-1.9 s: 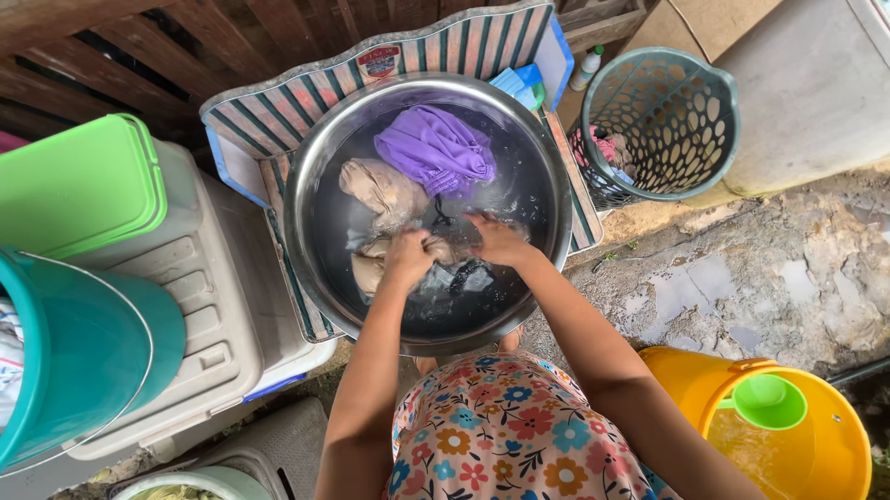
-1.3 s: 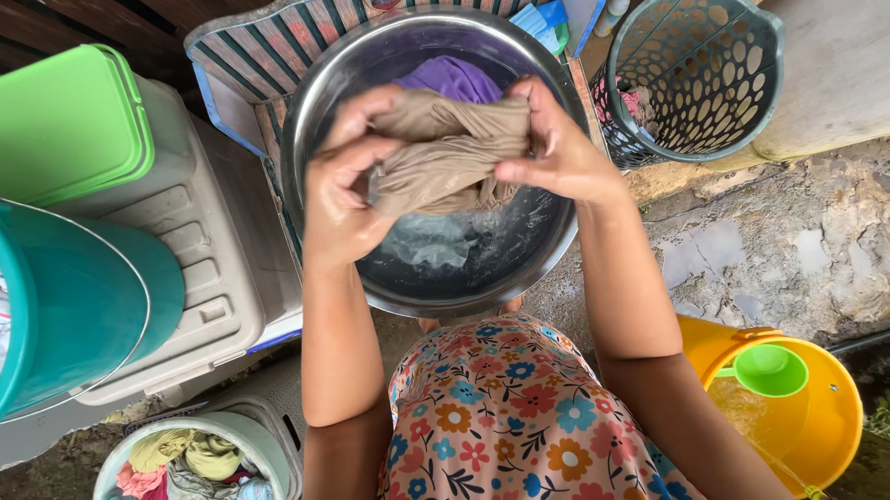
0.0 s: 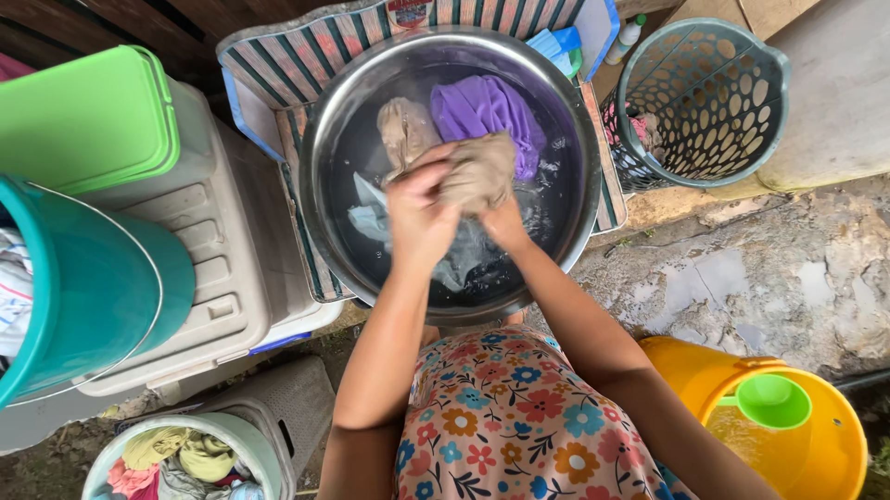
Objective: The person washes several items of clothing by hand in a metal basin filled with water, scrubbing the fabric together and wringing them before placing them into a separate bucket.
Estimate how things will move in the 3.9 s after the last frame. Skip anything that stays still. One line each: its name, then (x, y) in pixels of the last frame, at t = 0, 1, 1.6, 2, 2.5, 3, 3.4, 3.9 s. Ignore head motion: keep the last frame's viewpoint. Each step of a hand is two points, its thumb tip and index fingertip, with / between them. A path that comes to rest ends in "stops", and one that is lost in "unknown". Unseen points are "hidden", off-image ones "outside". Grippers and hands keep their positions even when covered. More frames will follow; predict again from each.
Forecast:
beige garment: (473, 172) (463, 208) (484, 218) (487, 221) (464, 196) (473, 204) (492, 227) (493, 219)
left hand: (471, 183)/(471, 169) (426, 192)/(425, 197) (462, 214)/(435, 186) (443, 211)/(421, 196) (419, 162)/(458, 178) (461, 183)/(455, 186) (504, 224)/(504, 208) (468, 228)/(429, 209)
right hand: (462, 205)/(481, 164) (495, 176)/(485, 167) (512, 225)/(531, 205) (517, 218)/(510, 194) (484, 199)/(488, 173) (494, 174)/(470, 174) (482, 199)/(471, 207) (520, 233)/(525, 189)

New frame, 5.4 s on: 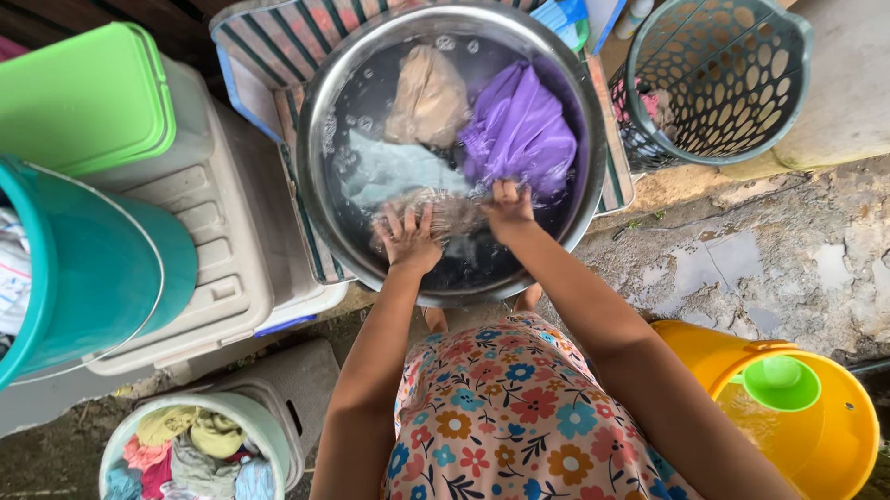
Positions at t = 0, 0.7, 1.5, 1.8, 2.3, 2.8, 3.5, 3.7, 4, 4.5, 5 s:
beige garment: (448, 218) (457, 200) (464, 208) (481, 146) (490, 205) (463, 172) (424, 220) (437, 204) (449, 216) (448, 203) (466, 234)
left hand: (439, 235)/(428, 204) (400, 210)/(396, 185) (444, 234)/(417, 200) (496, 226)/(439, 163) (446, 237)/(436, 226) (449, 184)/(453, 151) (397, 192)/(428, 185) (400, 196)/(429, 184) (410, 202)/(440, 188) (427, 198)/(424, 203) (476, 249)/(468, 240)
right hand: (488, 221)/(484, 206) (497, 169)/(497, 159) (478, 174)/(474, 171) (512, 91)/(502, 90) (519, 149)/(521, 155) (450, 225)/(465, 165) (420, 229)/(412, 200) (444, 187)/(443, 164) (477, 225)/(452, 182) (458, 165)/(439, 170) (445, 218)/(430, 210)

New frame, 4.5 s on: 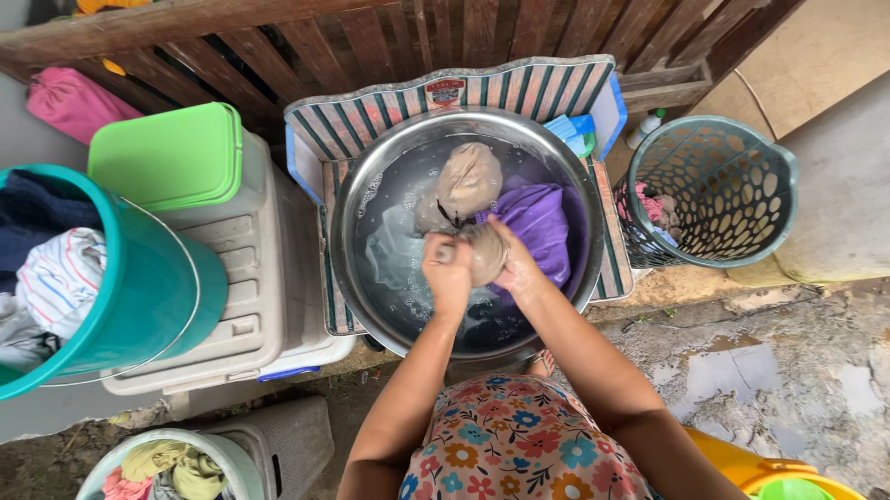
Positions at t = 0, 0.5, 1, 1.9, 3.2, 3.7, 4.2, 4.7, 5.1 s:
beige garment: (477, 253) (490, 285) (470, 240) (504, 274) (703, 221) stops
purple shorts: (534, 228) (534, 228) (534, 228) (534, 228) (534, 228) (617, 266) (622, 270) (646, 258) (579, 272)
left hand: (463, 240)/(460, 245) (502, 290)/(496, 281) (445, 216)/(438, 219) (519, 261)/(506, 258) (510, 300)/(487, 274) (505, 293)/(491, 277) (517, 288)/(511, 267) (462, 252)/(468, 230) (495, 283)/(497, 279)
right hand: (492, 218)/(475, 220) (473, 266)/(460, 257) (515, 215)/(480, 211) (507, 247)/(494, 250) (656, 235)/(653, 228) (520, 302)/(519, 254) (523, 255)/(528, 245) (596, 216)/(612, 186) (539, 268)/(544, 255)

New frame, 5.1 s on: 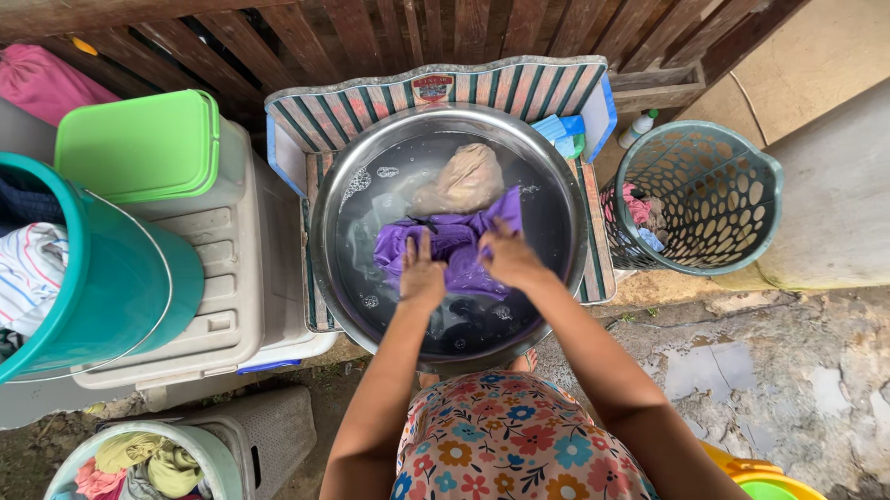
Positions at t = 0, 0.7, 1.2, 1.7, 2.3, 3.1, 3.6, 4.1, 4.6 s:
purple shorts: (456, 250) (460, 261) (459, 259) (448, 266) (467, 223) (444, 236) (447, 241) (453, 255) (469, 265)
left hand: (440, 271)/(443, 267) (434, 261)/(425, 246) (448, 259)/(448, 234) (453, 296)/(422, 242) (484, 279)/(440, 222) (420, 226)/(439, 217) (417, 275)/(393, 250) (410, 271)/(403, 243) (430, 286)/(432, 249)
right hand: (481, 256)/(487, 244) (490, 227)/(497, 219) (453, 262)/(452, 204) (472, 268)/(464, 251) (460, 223)/(478, 203) (473, 252)/(478, 225) (477, 239)/(484, 215) (493, 258)/(501, 224) (501, 281)/(495, 240)

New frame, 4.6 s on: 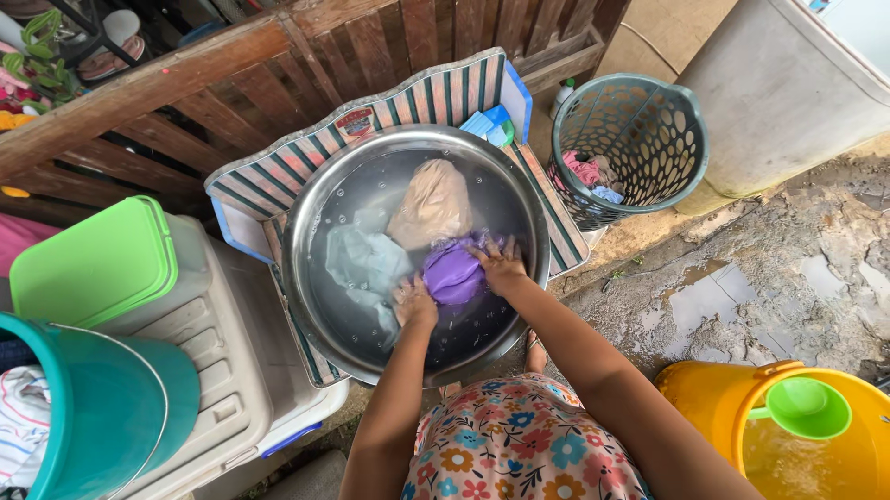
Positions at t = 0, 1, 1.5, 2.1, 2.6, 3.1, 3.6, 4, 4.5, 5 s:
purple shorts: (455, 271) (440, 241) (415, 291) (429, 298) (438, 309) (532, 217) (674, 159) (606, 188) stops
beige drawstring shorts: (432, 204) (432, 204) (432, 204) (432, 204) (432, 204) (432, 204) (432, 204) (494, 276) (470, 293) (454, 336)
left hand: (427, 305)/(415, 269) (414, 256)/(409, 236) (378, 275)/(414, 268) (400, 279)/(399, 278) (411, 291)/(410, 291) (476, 249)/(453, 225) (511, 248)/(511, 234) (485, 296)/(465, 270) (457, 317)/(443, 301) (453, 306)/(444, 289)
right hand: (491, 274)/(470, 238) (457, 249)/(465, 217) (423, 304)/(418, 272) (428, 295)/(424, 280) (436, 307)/(425, 305) (558, 246)/(568, 205) (685, 167)/(712, 146) (542, 225)/(535, 208) (495, 305)/(479, 275) (464, 285)/(460, 281)

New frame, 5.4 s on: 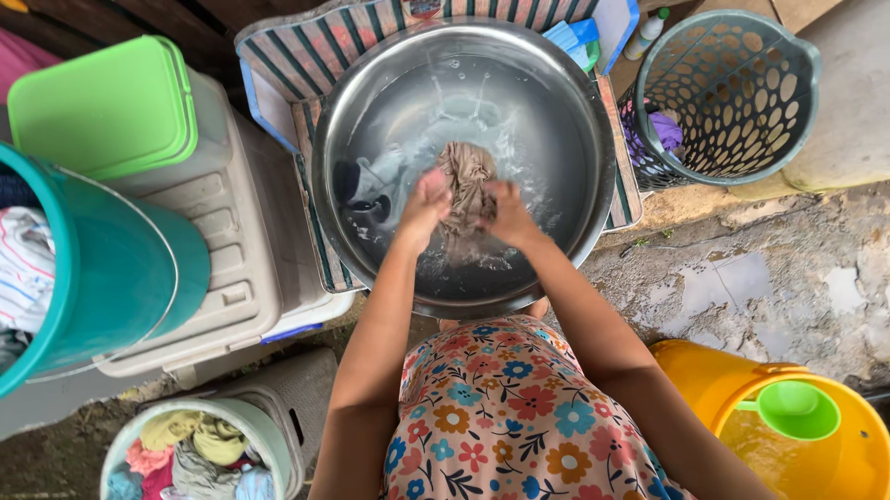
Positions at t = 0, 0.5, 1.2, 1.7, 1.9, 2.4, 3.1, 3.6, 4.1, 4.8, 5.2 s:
beige drawstring shorts: (466, 192) (461, 205) (460, 195) (460, 223) (465, 221) (457, 197) (443, 224) (482, 162) (456, 205) (494, 163) (465, 218)
left hand: (448, 189)/(439, 165) (455, 220)/(451, 209) (405, 185)/(413, 167) (435, 244)/(433, 214) (419, 225)/(425, 198) (447, 175)/(436, 128) (455, 256)/(431, 231) (446, 219)/(440, 194) (442, 245)/(426, 212) (491, 217)/(456, 177) (461, 243)/(449, 205)
right hand: (475, 222)/(486, 187) (498, 203)/(500, 190) (532, 169)/(505, 159) (505, 230)/(501, 206) (509, 194)/(501, 193) (449, 202)/(449, 126) (467, 202)/(478, 206) (500, 85)/(508, 109) (492, 223)/(474, 204) (498, 133)/(505, 119) (463, 193)/(472, 189)

